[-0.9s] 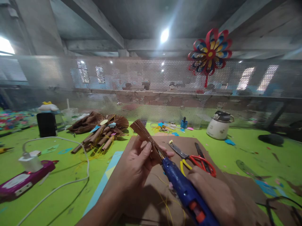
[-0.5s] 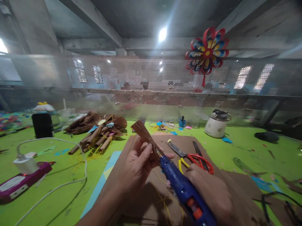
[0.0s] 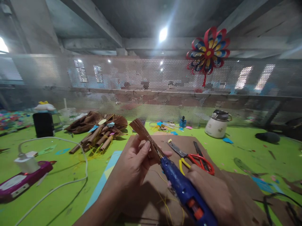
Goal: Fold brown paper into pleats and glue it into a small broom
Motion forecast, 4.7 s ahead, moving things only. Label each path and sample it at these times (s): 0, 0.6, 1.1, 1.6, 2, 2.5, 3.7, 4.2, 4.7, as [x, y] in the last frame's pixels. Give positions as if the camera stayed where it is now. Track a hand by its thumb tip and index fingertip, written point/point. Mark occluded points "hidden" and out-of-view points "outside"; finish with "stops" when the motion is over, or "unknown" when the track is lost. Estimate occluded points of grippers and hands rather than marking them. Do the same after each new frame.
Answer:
pleated brown paper broom with yellow string: [147, 139] [145, 137] [144, 137] [144, 136] [143, 135] [142, 136] [161, 161] [161, 164] [161, 165]
blue hot glue gun: [186, 190] [185, 191] [186, 192] [186, 192] [186, 191] [191, 192] [198, 183] [199, 193] [199, 183]
left hand: [151, 144]/[153, 138] [149, 141]/[149, 134] [148, 140]/[147, 133] [147, 140]/[147, 134] [147, 140]/[145, 134] [144, 138]/[143, 133] [161, 159]/[162, 163] [161, 162]/[162, 165] [161, 162]/[162, 165]
right hand: [177, 182]/[185, 186] [175, 182]/[186, 187] [175, 182]/[187, 185] [178, 181]/[189, 188] [178, 181]/[189, 187] [179, 182]/[190, 187] [189, 196]/[192, 196] [191, 209]/[199, 213] [194, 201]/[191, 195]

